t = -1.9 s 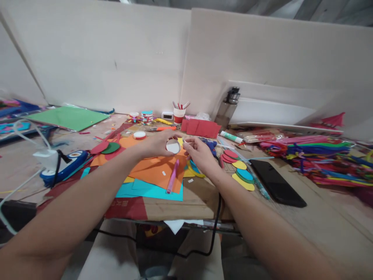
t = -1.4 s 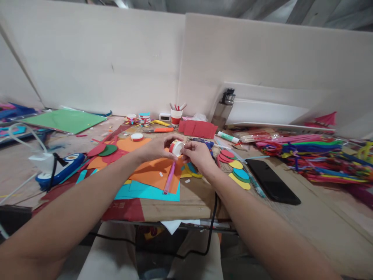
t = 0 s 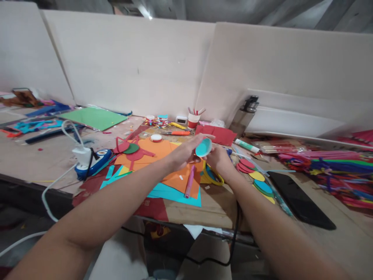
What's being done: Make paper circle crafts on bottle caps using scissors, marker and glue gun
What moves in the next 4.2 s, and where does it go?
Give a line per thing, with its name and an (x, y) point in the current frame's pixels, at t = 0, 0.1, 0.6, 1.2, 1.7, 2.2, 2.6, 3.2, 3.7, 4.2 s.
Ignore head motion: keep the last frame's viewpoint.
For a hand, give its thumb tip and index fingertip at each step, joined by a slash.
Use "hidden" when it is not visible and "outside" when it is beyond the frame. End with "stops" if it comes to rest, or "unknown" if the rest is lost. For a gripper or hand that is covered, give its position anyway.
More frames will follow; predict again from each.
white bottle cap: (202, 152) (210, 160) (203, 148) (191, 159) stops
teal paper circle: (203, 148) (211, 156) (202, 147) (187, 136) (187, 134) (186, 134) (188, 135) stops
scissors with yellow and red handles: (209, 170) (209, 170) (209, 170) (211, 164) (216, 150) (217, 157) (215, 160) stops
left hand: (207, 134)/(217, 139) (216, 143)/(225, 148) (202, 131)/(213, 139) (186, 126)/(193, 130) (184, 128)/(193, 123) (184, 130)/(193, 122) (187, 131)/(196, 123) (189, 134)/(198, 126) stops

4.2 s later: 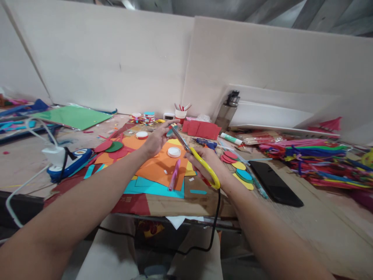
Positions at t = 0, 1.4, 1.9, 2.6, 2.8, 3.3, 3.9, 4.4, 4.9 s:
scissors with yellow and red handles: (189, 149) (189, 150) (191, 147) (191, 147) (191, 148) (191, 147) (198, 145) (193, 146) (194, 146)
left hand: (171, 128)/(180, 120) (168, 126)/(176, 119) (169, 128)/(178, 120) (170, 129)/(179, 121) (170, 129)/(179, 122) (170, 128)/(178, 121) (172, 122)/(172, 124) (173, 128)/(172, 128) (174, 130)/(172, 130)
right hand: (185, 155)/(189, 162) (183, 153)/(191, 162) (187, 152)/(190, 160) (186, 152)/(190, 161) (187, 152)/(192, 163) (187, 151)/(191, 162) (200, 150)/(194, 146) (198, 151)/(194, 147) (198, 151)/(193, 148)

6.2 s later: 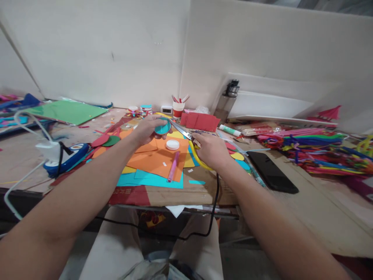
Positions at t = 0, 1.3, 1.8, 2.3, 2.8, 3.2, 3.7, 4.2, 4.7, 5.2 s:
teal paper circle: (163, 127) (159, 127) (161, 128) (160, 129) (160, 129) (163, 127) (174, 131) (182, 133) (184, 129) (173, 127)
scissors with yellow and red handles: (191, 138) (191, 138) (190, 138) (190, 138) (192, 139) (192, 138) (203, 129) (198, 129) (198, 130) (199, 133)
left hand: (169, 123)/(168, 125) (166, 124)/(166, 126) (169, 126)/(167, 128) (166, 123)/(167, 127) (167, 123)/(165, 128) (170, 125)/(167, 126) (178, 136)/(180, 132) (189, 137)/(186, 135) (187, 128)/(184, 129) (176, 124)/(174, 127)
right hand: (196, 143)/(190, 136) (195, 143)/(190, 134) (196, 143)/(191, 135) (198, 143)/(191, 135) (200, 144)/(192, 136) (199, 146)/(193, 134) (192, 135)/(194, 126) (184, 138)/(189, 127) (185, 134)/(189, 128) (194, 129)/(188, 136)

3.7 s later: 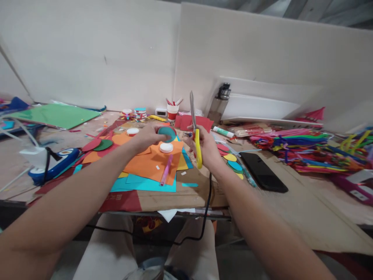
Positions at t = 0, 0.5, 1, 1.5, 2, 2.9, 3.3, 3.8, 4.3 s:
teal paper circle: (167, 134) (174, 135) (177, 132) (166, 130) (170, 129) (171, 131) (179, 137) (179, 136) (161, 119)
scissors with yellow and red handles: (195, 131) (190, 132) (190, 133) (191, 135) (188, 136) (194, 132) (195, 133) (195, 133) (183, 137)
left hand: (171, 138)/(173, 134) (181, 139)/(179, 138) (179, 131)/(176, 132) (168, 127)/(167, 130) (168, 130)/(169, 129) (176, 130)/(170, 129) (180, 137)/(177, 135) (178, 134)/(180, 133) (161, 116)/(158, 115)
right hand: (184, 138)/(187, 128) (176, 141)/(181, 129) (177, 137)/(181, 131) (186, 131)/(181, 139) (182, 137)/(177, 142) (180, 139)/(183, 133) (181, 138)/(186, 135) (182, 137)/(185, 134) (177, 140)/(178, 144)

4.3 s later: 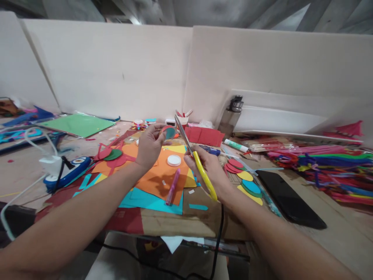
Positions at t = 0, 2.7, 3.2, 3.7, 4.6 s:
right hand: (185, 156)/(186, 160) (182, 161)/(187, 170) stops

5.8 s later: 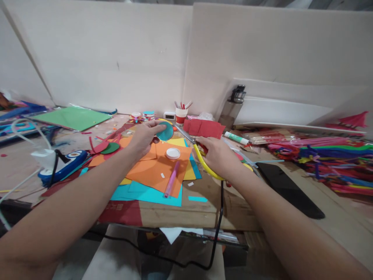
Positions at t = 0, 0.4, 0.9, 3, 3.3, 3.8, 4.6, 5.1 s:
teal paper circle: (165, 131) (163, 131) (164, 132) (165, 129) (167, 129) (167, 130) (168, 130) (176, 149)
scissors with yellow and red handles: (194, 142) (194, 144) (194, 144) (190, 149) (188, 148) (187, 148) (190, 149) (210, 135)
left hand: (168, 125)/(167, 125) (167, 124)/(167, 125) (170, 126)/(169, 127) (165, 125)/(166, 122) (166, 126)/(167, 124) (167, 129)/(168, 126) (167, 129)/(168, 127) (183, 144)/(181, 145)
right hand: (197, 149)/(194, 147) (200, 148)/(195, 142) (200, 148)/(194, 141) (185, 156)/(188, 161) (181, 155)/(186, 163) (179, 156)/(188, 164) (184, 154)/(193, 169) (191, 146)/(200, 135)

